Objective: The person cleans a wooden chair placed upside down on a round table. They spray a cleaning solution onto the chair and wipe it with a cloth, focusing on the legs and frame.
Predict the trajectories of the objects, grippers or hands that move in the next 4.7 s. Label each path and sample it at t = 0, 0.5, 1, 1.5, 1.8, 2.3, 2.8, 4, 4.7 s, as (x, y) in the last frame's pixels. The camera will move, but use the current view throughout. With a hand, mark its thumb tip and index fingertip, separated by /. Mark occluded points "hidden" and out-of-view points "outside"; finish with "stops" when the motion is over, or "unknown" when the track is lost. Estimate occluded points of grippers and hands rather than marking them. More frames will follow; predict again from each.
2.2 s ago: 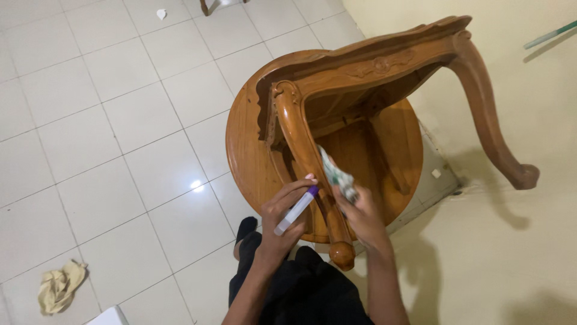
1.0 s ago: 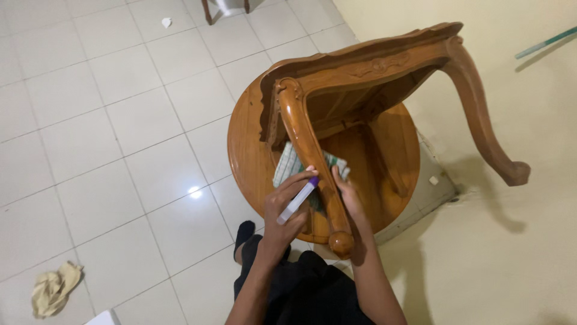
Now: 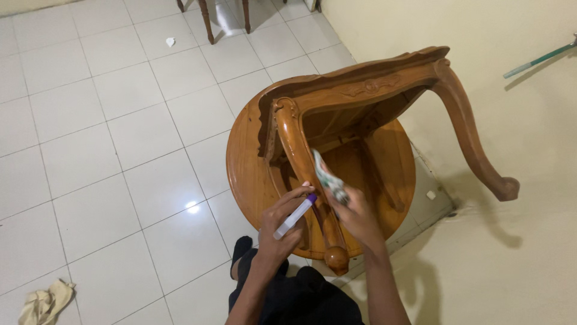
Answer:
purple spray bottle with white head: (294, 219) (293, 218) (292, 216) (295, 210) (291, 206) (283, 197) (271, 186) (264, 172) (266, 178)
white and green checked cloth: (329, 179) (327, 174) (323, 167) (343, 170) (344, 151) (320, 149) (320, 152) (321, 181) (321, 202)
left hand: (296, 215)/(313, 197) (298, 215)/(313, 197) (299, 216)/(312, 196) (300, 211)/(314, 195) (295, 206)/(308, 181) (287, 192)/(278, 149) (277, 186)/(278, 158) (276, 173)/(295, 155) (273, 178)/(293, 167)
right hand: (328, 195)/(324, 198) (327, 190)/(322, 180) (324, 183)/(320, 172) (365, 176)/(354, 167) (347, 163)/(343, 167) (318, 168)/(311, 147) (321, 175)/(315, 155) (307, 204)/(318, 166) (302, 227)/(319, 180)

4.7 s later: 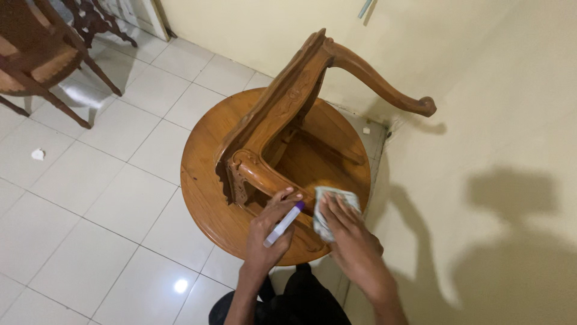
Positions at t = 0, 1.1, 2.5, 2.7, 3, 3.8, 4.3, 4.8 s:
purple spray bottle with white head: (283, 227) (282, 231) (286, 232) (286, 231) (282, 234) (286, 238) (299, 249) (311, 267)
white and green checked cloth: (335, 211) (337, 216) (331, 210) (323, 206) (349, 221) (325, 214) (337, 221) (336, 210)
left hand: (288, 223)/(298, 202) (287, 226)/(297, 207) (290, 231)/(301, 209) (290, 231)/(301, 209) (287, 229)/(298, 210) (288, 229)/(295, 208) (301, 245)/(303, 220) (314, 260)/(310, 235)
right hand: (335, 241)/(323, 196) (336, 233)/(321, 203) (322, 212)/(323, 205) (323, 214)/(321, 207) (350, 231)/(350, 236) (320, 223)/(311, 195) (343, 232)/(324, 202) (350, 224)/(318, 214)

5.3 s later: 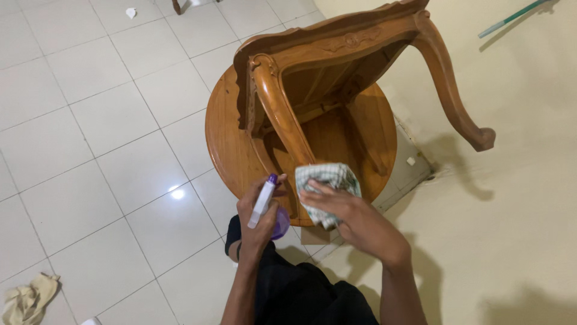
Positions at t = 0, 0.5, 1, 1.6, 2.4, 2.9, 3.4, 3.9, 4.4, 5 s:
purple spray bottle with white head: (269, 209) (270, 214) (279, 225) (306, 234) (283, 219) (279, 200) (266, 181) (256, 153) (246, 139) (256, 143)
white and green checked cloth: (327, 191) (318, 180) (326, 179) (354, 190) (322, 157) (323, 162) (290, 89) (287, 64) (298, 95) (313, 134)
left hand: (274, 202)/(275, 176) (287, 197)/(275, 180) (299, 205)/(296, 206) (331, 223)/(327, 220) (305, 202)/(307, 191) (299, 187)/(297, 182) (288, 167)/(290, 163) (275, 141)/(280, 134) (265, 125)/(269, 114) (280, 137)/(285, 130)
right hand: (341, 209)/(298, 196) (328, 204)/(297, 189) (329, 201)/(318, 183) (381, 181)/(364, 175) (313, 182)/(301, 155) (337, 205)/(302, 165) (290, 119)/(272, 86) (273, 93)/(269, 61) (297, 128)/(280, 81) (304, 160)/(305, 111)

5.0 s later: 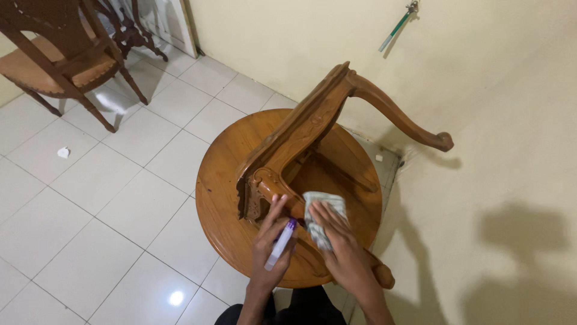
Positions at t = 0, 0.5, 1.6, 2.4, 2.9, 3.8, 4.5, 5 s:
white and green checked cloth: (325, 217) (336, 226) (311, 218) (362, 249) (368, 261) (335, 237) (372, 256) (359, 251)
right hand: (326, 241)/(310, 202) (332, 245)/(325, 208) (320, 236)/(314, 198) (368, 264)/(364, 260) (373, 276)/(370, 248) (337, 253)/(332, 213) (371, 283)/(356, 239) (360, 271)/(351, 232)

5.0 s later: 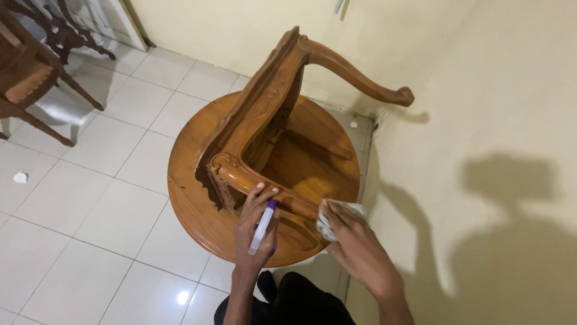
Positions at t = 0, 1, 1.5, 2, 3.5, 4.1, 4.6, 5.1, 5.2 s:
purple spray bottle with white head: (263, 231) (270, 230) (269, 233) (266, 230) (271, 230) (212, 205) (217, 201) (220, 205) (225, 207)
white and green checked cloth: (339, 218) (340, 219) (340, 226) (328, 220) (338, 222) (262, 160) (297, 186) (303, 182) (292, 180)
left hand: (278, 211)/(279, 202) (282, 211)/(282, 203) (279, 210)/(279, 203) (279, 209)/(278, 202) (283, 214)/(284, 200) (228, 193)/(232, 181) (233, 191)/(236, 179) (236, 193)/(239, 185) (240, 196)/(243, 188)
right hand: (342, 237)/(328, 202) (344, 239)/(325, 203) (354, 243)/(337, 205) (343, 230)/(327, 198) (353, 228)/(339, 199) (266, 169)/(266, 164) (295, 194)/(294, 187) (287, 194)/(293, 170) (272, 193)/(278, 166)

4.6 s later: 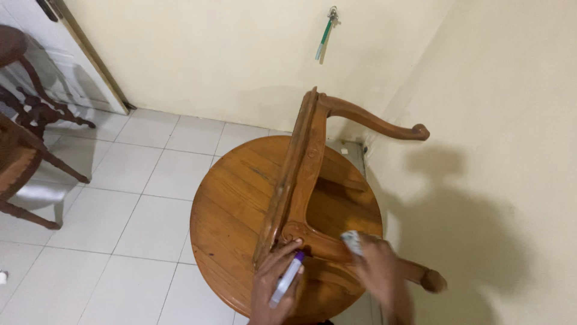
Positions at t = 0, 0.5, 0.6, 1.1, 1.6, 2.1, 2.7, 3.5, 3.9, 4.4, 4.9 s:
purple spray bottle with white head: (287, 281) (287, 282) (291, 284) (294, 282) (293, 285) (292, 283) (291, 286) (268, 314) (251, 317) (277, 319) outside
white and green checked cloth: (352, 243) (365, 242) (354, 241) (385, 249) (397, 257) (328, 244) (352, 247) (363, 250) (306, 236) (321, 274) (325, 234)
left hand: (300, 267)/(300, 253) (300, 266)/(300, 257) (304, 267)/(304, 258) (305, 269)/(305, 261) (304, 271)/(305, 262) (300, 273)/(305, 262) (302, 273)/(305, 263) (286, 290)/(285, 289) (261, 293)/(261, 289) (296, 307)/(295, 303) (274, 308)/(271, 297)
right hand: (354, 253)/(348, 244) (351, 257)/(353, 232) (335, 258)/(337, 230) (362, 255)/(366, 235) (383, 270)/(384, 252) (312, 269)/(310, 248) (334, 265)/(334, 245) (341, 261)/(347, 240) (290, 268)/(278, 237) (333, 282)/(325, 277) (326, 246)/(323, 244)

